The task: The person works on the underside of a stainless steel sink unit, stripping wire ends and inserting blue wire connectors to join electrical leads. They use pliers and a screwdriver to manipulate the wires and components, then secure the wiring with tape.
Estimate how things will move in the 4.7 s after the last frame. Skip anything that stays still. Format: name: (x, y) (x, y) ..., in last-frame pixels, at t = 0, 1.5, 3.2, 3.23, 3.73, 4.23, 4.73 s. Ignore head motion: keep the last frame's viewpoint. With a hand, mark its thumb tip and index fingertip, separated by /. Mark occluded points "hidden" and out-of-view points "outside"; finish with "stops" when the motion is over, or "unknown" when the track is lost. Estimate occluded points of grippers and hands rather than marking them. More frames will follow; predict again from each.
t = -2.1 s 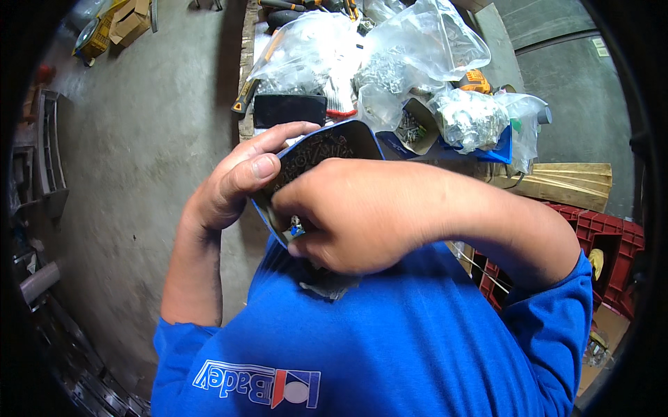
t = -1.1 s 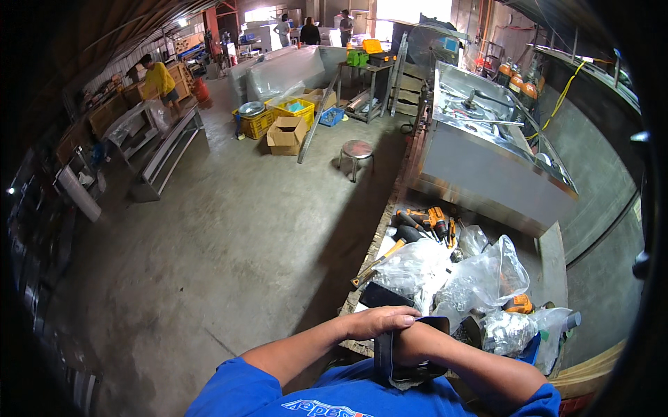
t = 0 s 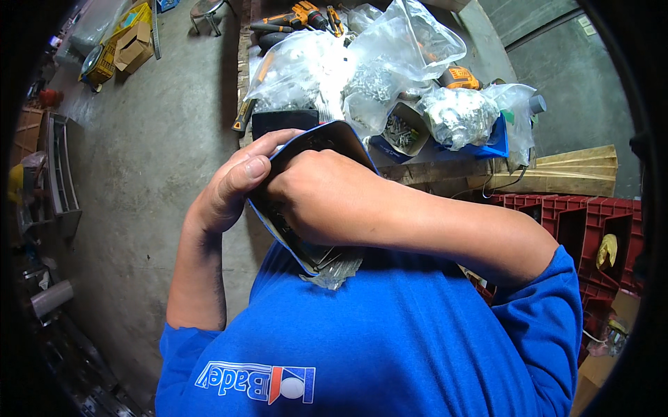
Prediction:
blue parts container: hidden (306, 210) (315, 182) stops
black smartphone: (284, 122) (284, 122) (284, 122) (270, 134) (302, 124) (407, 129) (433, 186)
bunch of blue wire connectors: hidden (297, 192) (262, 236) (254, 238) (146, 266) (143, 186) (145, 97)
right hand: (289, 210)/(288, 206) (305, 200)/(310, 188) (279, 183)/(268, 172) (280, 158)/(273, 149) (303, 144)/(300, 112) (368, 141)/(414, 123) (445, 175)/(430, 174)

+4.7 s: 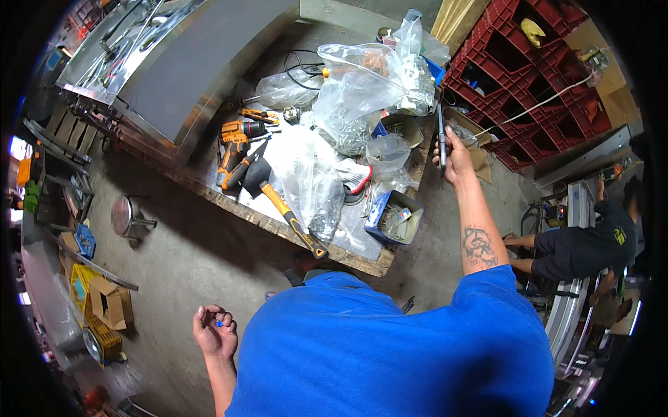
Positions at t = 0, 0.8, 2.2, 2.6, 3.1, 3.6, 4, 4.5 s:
black smartphone: (441, 141) (407, 144) hidden hidden hidden hidden hidden hidden
bunch of blue wire connectors: (220, 324) hidden (72, 212) (45, 201) (50, 200) (55, 163) (53, 123) (82, 55)
long-nose pliers: (243, 167) (243, 167) hidden (51, 175) (38, 168) (39, 151) (45, 113) (75, 50)
left hand: (199, 306)/(215, 310) (164, 289)/(169, 281) (68, 208)/(71, 200) (39, 204)/(46, 185) (48, 205)/(52, 184) (53, 164)/(57, 151) (52, 123)/(56, 115) (80, 55)/(87, 51)
right hand: (446, 129)/(435, 137) (411, 144)/(427, 141) (193, 62)/(201, 57) (67, 172)/(61, 165) (52, 172)/(48, 164) (48, 156)/(44, 159) (49, 123)/(50, 118) (81, 57)/(83, 53)

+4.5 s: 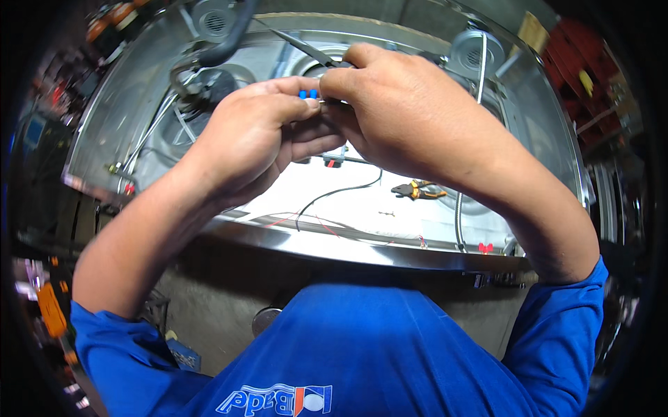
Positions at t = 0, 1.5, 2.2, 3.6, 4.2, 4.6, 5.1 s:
single blue wire connector: hidden hidden (298, 50) hidden (413, 68) (424, 64) (393, 43)
long-nose pliers: (336, 65) (372, 124) (409, 64) hidden (477, 96) (492, 92) (495, 73)
left hand: (305, 94)/(331, 86) (325, 131)/(330, 132) (281, 51)/(286, 45) (279, 102)/(281, 100) (344, 188)/(347, 185) (321, 200)/(323, 196) (354, 59)/(352, 72)
right hand: (334, 108)/(333, 92) (374, 154)/(367, 117) (448, 143)/(447, 124) (500, 112)/(492, 96) (500, 133)/(496, 119) (505, 121)/(501, 116) (497, 117)/(488, 101)

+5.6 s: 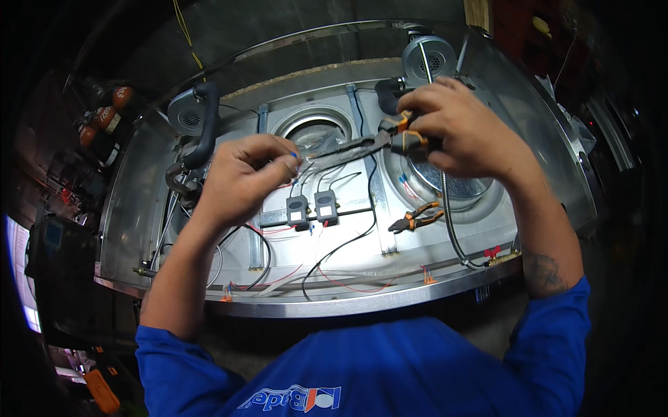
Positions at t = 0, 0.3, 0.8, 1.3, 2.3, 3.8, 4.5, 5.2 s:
single blue wire connector: (295, 157) (288, 146) (273, 123) (276, 127) (297, 160) hidden hidden hidden
long-nose pliers: (386, 138) (418, 85) (378, 140) (380, 127) (395, 143) (408, 150) (393, 209) (342, 217)
left hand: (290, 160)/(294, 163) (337, 176)/(338, 170) (253, 132)/(257, 118) (255, 139)/(255, 123) (282, 164)/(283, 167) (335, 242)/(341, 241) (339, 224)/(340, 221) (293, 171)/(295, 165)
right hand: (437, 142)/(420, 130) (456, 109)/(444, 97) (427, 150)/(414, 137) (422, 143)/(416, 132) (422, 150)/(414, 139) (407, 169)/(427, 170) (383, 199)/(391, 206) (334, 183)/(354, 182)

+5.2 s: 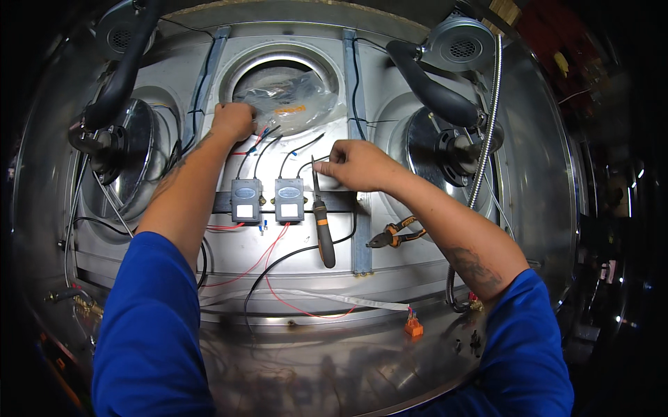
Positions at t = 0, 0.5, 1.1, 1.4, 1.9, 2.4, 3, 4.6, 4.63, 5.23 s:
orange and black combination pliers: (394, 235) (394, 235) (394, 235) (394, 235) (394, 235) (394, 235) (402, 233) (355, 156) (359, 157) (342, 154)
clear plastic bag: (290, 106) (288, 101) (324, 120) (315, 118) (290, 115) (312, 117) stops
thin black wire: hidden hidden hidden hidden hidden (373, 229) (470, 231) (408, 228) (406, 230) (406, 237)
left hand: (249, 126)/(251, 116) (277, 89)/(273, 86) (320, 90)/(318, 83) (332, 119)/(325, 107) (221, 194)/(225, 163) (336, 246)/(318, 230) (370, 248)/(372, 234) (349, 163)/(353, 150) (351, 165)/(358, 152) (376, 274)/(385, 248)
right hand: (315, 169)/(339, 169) (298, 100)/(298, 89) (327, 101)/(321, 92) (332, 93)/(330, 88) (340, 43)/(341, 44) (408, 237)/(404, 219) (483, 234)/(482, 227) (432, 225)/(432, 223) (428, 227)/(430, 225) (420, 231)/(420, 240)

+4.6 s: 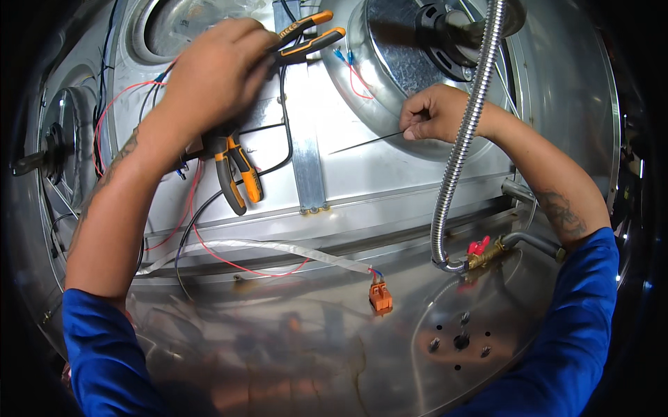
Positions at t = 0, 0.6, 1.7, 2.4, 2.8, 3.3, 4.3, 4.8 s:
orange and black combination pliers: (289, 47) (267, 50) stops
thin black wire: (374, 141) (375, 150) (384, 167) (376, 162) (368, 153) (342, 168) (334, 167) (333, 167)
left hand: (261, 60)/(268, 39) (331, 205)/(343, 167) (328, 215)/(354, 180) (335, 228)/(348, 193) (342, 226)/(375, 193) (341, 227)/(374, 198) (256, 181)/(256, 170) (257, 191)/(265, 169)
right hand: (406, 136)/(411, 134) (395, 142)/(398, 154) (436, 157)/(433, 150) (431, 167)/(432, 158) (420, 155)/(426, 153) (377, 172)/(381, 176) (369, 165)/(379, 158) (365, 167)/(378, 161)

